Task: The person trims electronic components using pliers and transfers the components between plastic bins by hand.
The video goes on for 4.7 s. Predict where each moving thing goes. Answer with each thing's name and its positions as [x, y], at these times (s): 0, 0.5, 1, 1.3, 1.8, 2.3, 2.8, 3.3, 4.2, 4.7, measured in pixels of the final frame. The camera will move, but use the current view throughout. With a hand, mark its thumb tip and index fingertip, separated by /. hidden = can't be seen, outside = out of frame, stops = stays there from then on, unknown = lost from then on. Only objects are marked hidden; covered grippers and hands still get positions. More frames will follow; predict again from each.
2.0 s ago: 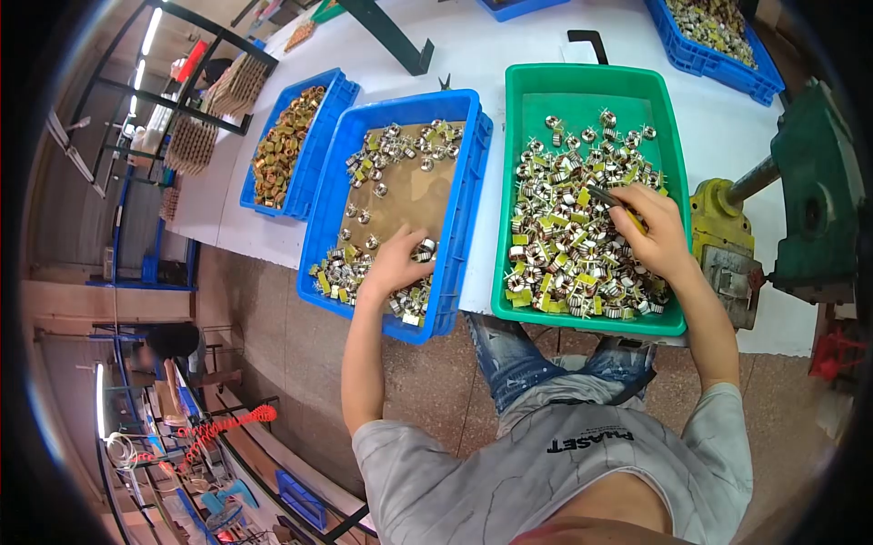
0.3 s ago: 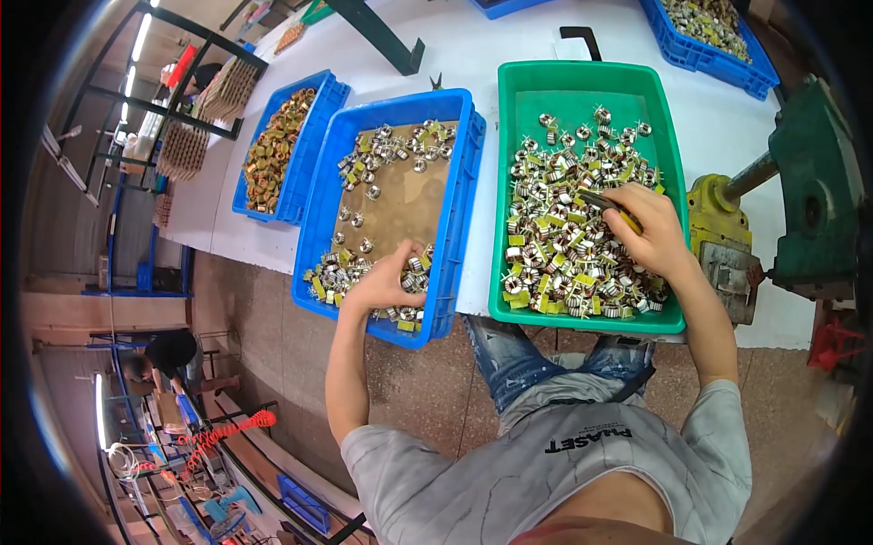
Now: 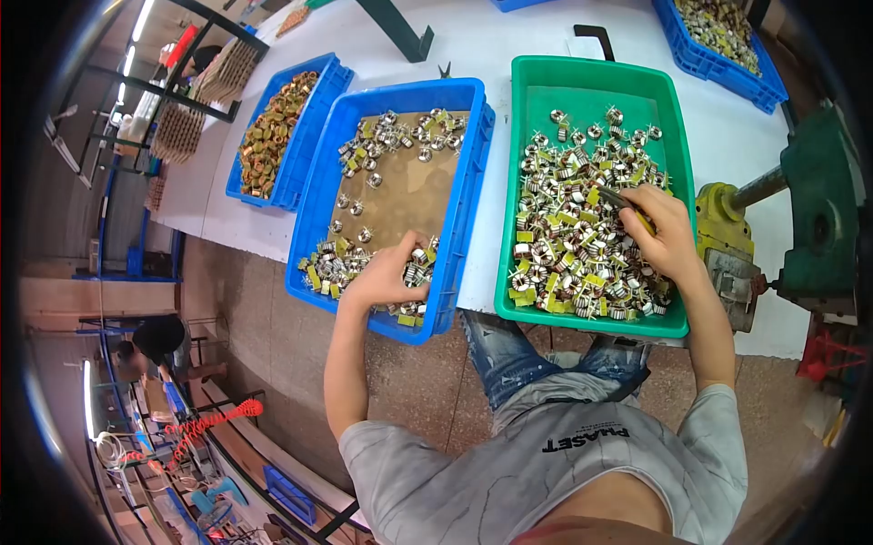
yellow-handled pliers: [626, 206] [626, 206] [624, 209] [625, 211] [622, 214] [634, 199] [618, 202] [619, 214] [618, 226] [628, 212]
handful of wire-wound components with yellow bases: [417, 266] [421, 260] [409, 227] [362, 201] [350, 164] [556, 189] [583, 204] [576, 224] [572, 237] [572, 229]
left hand: [425, 289]/[422, 246] [430, 276]/[422, 244] [417, 232]/[409, 218] [353, 187]/[358, 171] [330, 149]/[346, 135] [563, 209]/[563, 166] [592, 224]/[589, 182] [586, 244]/[586, 206] [582, 264]/[583, 220] [581, 250]/[580, 213]
right hand: [623, 215]/[621, 200] [622, 215]/[621, 200] [624, 218]/[623, 202] [623, 220]/[624, 205] [624, 223]/[622, 209] [634, 211]/[633, 196] [624, 215]/[629, 205] [626, 224]/[630, 211] [626, 239]/[618, 228] [630, 223]/[626, 204]

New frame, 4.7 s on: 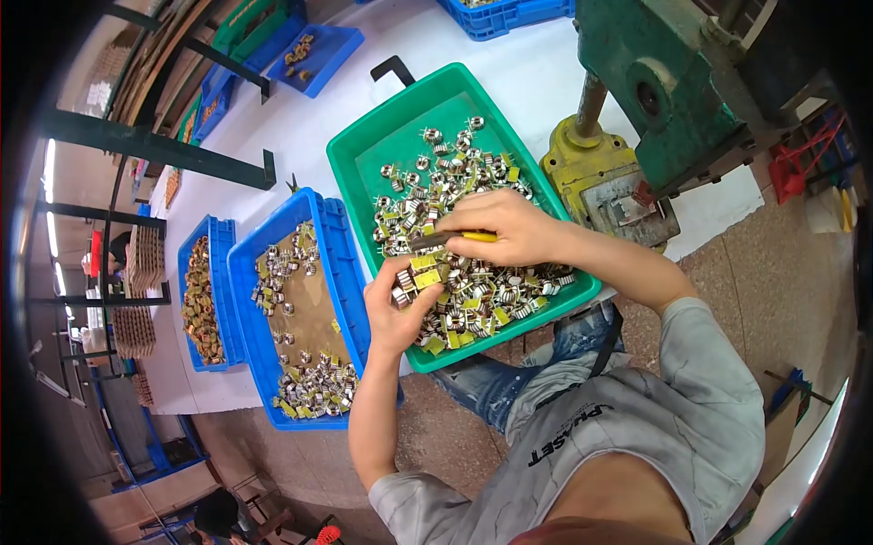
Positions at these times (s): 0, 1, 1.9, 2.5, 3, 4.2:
yellow-handled pliers: [447, 237] [443, 247] [443, 246] [442, 257] [446, 242] [443, 233]
handful of wire-wound components with yellow bases: [417, 279] [407, 272] [403, 277] [403, 281] [404, 277] [387, 286]
left hand: [437, 290]/[416, 262] [431, 277]/[410, 255] [424, 277]/[406, 262] [425, 275]/[411, 264] [427, 276]/[412, 268] [410, 273]/[404, 262]
right hand: [453, 245]/[442, 230] [452, 254]/[446, 237] [451, 251]/[445, 232] [454, 264]/[450, 249] [452, 248]/[444, 232] [457, 239]/[443, 224]

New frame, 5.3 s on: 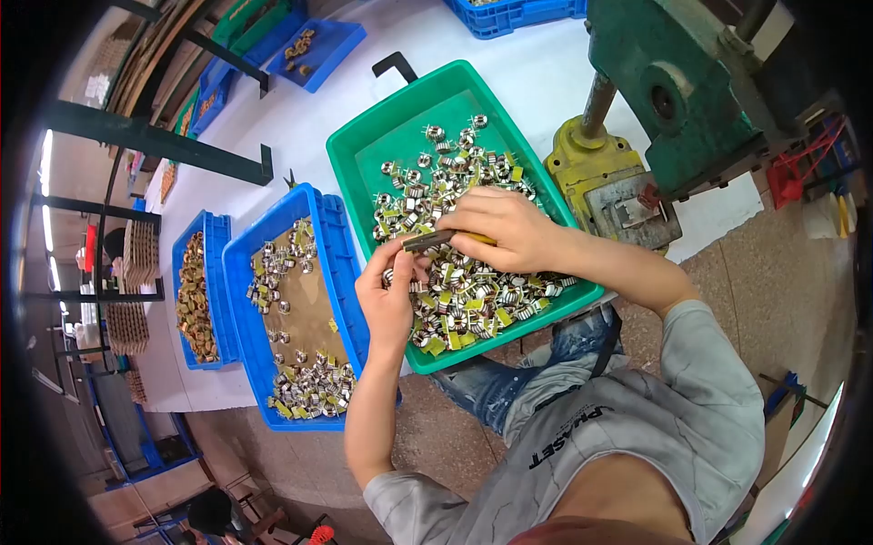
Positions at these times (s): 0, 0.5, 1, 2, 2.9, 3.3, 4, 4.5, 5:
yellow-handled pliers: [446, 236] [452, 242] [455, 243] [460, 186] [448, 180] [458, 189] [434, 254] [440, 228] [442, 209]
handful of wire-wound components with yellow bases: [405, 263] [415, 270] [416, 275] [379, 275] hidden hidden [406, 250] [415, 252] [405, 247]
left hand: [404, 251]/[411, 240] [430, 264]/[432, 257] [431, 266]/[433, 276] [406, 255]/[400, 250] outside outside [391, 217]/[402, 216] [398, 235]/[408, 231] [406, 239]/[411, 232]
right hand: [460, 239]/[447, 227] [464, 247]/[463, 238] [465, 242]/[464, 227] [467, 197]/[460, 189] [467, 190]/[463, 195] [465, 197]/[460, 194] [440, 263]/[424, 240] [435, 251]/[415, 225] [446, 223]/[438, 210]

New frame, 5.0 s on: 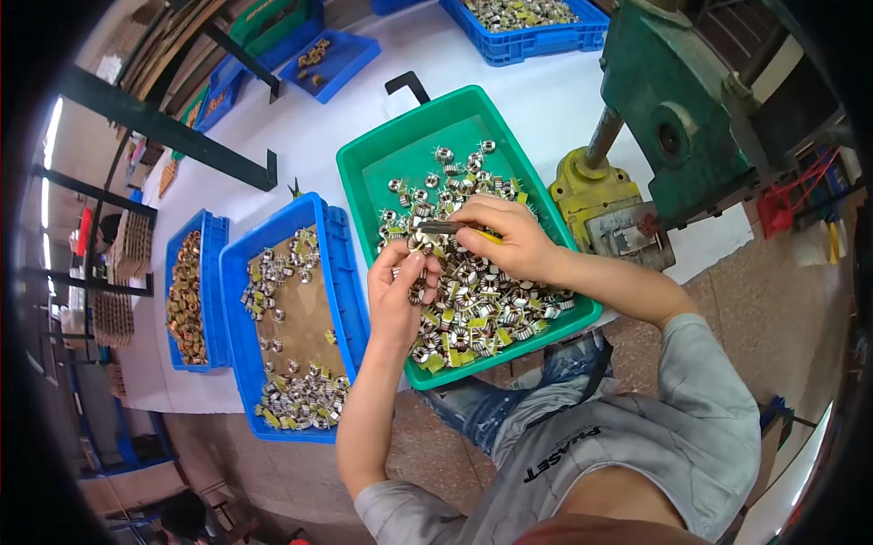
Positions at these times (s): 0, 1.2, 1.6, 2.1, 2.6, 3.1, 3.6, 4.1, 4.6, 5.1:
yellow-handled pliers: [456, 228] [451, 242] [464, 218] [455, 241] [453, 227] [451, 244] [448, 247] [452, 239] [455, 231] [455, 244]
handful of wire-wound components with yellow bases: [416, 262] [413, 258] [421, 256] [426, 258] [414, 256] [404, 280] [410, 275] [419, 264] stops
left hand: [418, 254]/[423, 248] [415, 253]/[426, 258] [423, 255]/[429, 263] [425, 261]/[432, 259] [415, 251]/[417, 242] [392, 243]/[409, 249] [379, 242]/[414, 251] [431, 265]/[427, 256] [426, 267]/[419, 258] [430, 264]/[422, 271]

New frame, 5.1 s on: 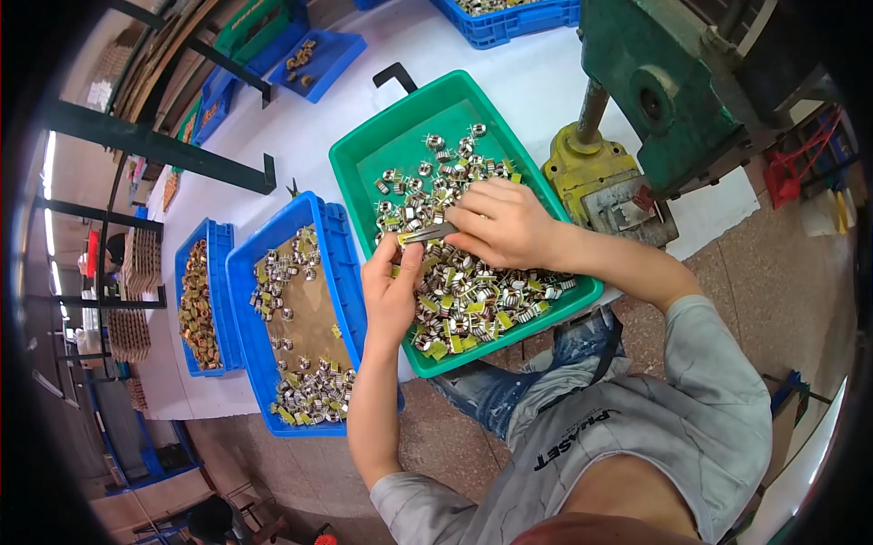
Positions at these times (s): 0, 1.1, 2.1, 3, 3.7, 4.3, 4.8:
left hand: [421, 252]/[415, 260] [417, 260]/[379, 208] [418, 258]/[414, 233] [415, 247]/[429, 246] [425, 260]/[421, 235] [360, 261]/[376, 202] [364, 279]/[370, 220]
right hand: [455, 234]/[454, 219] [452, 233]/[448, 219] [451, 241]/[453, 231] [456, 233]/[454, 219] [456, 243]/[457, 243] [449, 246]/[449, 232] [448, 251]/[449, 237]

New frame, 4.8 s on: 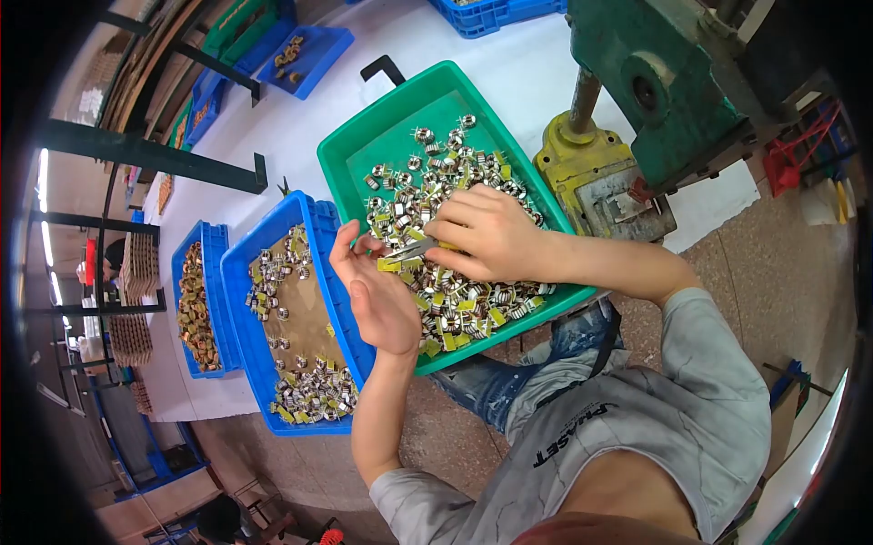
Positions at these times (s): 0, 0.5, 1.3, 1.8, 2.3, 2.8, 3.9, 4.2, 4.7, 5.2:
yellow-handled pliers: [426, 244] [423, 244] [430, 224] [433, 216] [433, 227] [439, 192] [438, 213] [433, 223] [434, 263] [434, 247]
handful of wire-wound components with yellow bases: [390, 260] [392, 257] [401, 240] [389, 233] [396, 237] hidden hidden hidden hidden hidden
wire-wound component with yellow base: hidden hidden hidden hidden hidden hidden [293, 298] [384, 255] [401, 284] [403, 258]
left hand: [349, 284]/[354, 222] [382, 289]/[366, 224] [405, 251]/[401, 236] [400, 241]/[396, 227] [404, 246]/[403, 238] [402, 248]/[387, 222] [308, 303]/[297, 287] [384, 271]/[379, 244] [412, 295]/[418, 269] [414, 270]/[417, 266]
right hand: [436, 250]/[436, 236] [433, 247]/[436, 231] [440, 232]/[440, 217] [440, 224]/[437, 213] [442, 238]/[442, 222] [444, 209]/[442, 195] [441, 223]/[441, 215] [438, 230]/[439, 216] [440, 269]/[440, 254] [443, 256]/[443, 242]

